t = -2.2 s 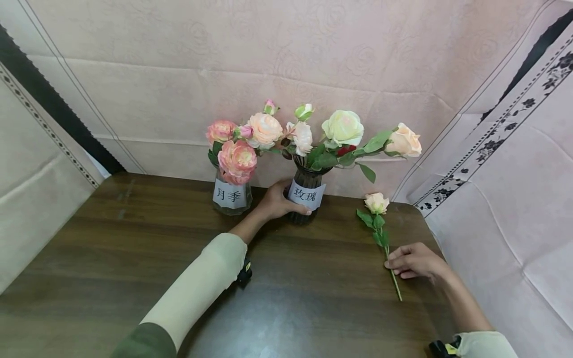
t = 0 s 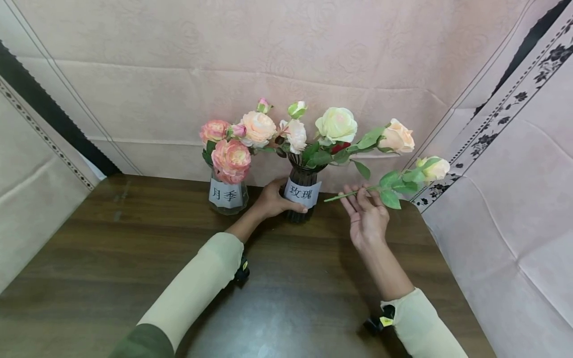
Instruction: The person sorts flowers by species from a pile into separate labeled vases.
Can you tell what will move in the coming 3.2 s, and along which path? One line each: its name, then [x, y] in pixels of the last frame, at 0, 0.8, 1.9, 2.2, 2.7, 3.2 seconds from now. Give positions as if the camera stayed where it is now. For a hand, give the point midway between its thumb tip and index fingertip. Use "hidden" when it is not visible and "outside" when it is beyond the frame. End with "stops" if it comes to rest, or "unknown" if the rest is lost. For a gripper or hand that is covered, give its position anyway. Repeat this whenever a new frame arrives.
pale peach rose with leafy stem: [398, 183] [389, 149] [389, 145] [379, 147] [375, 143] [374, 143]
right hand: [361, 186] [347, 152] [337, 152] [330, 154] [328, 161] [334, 172]

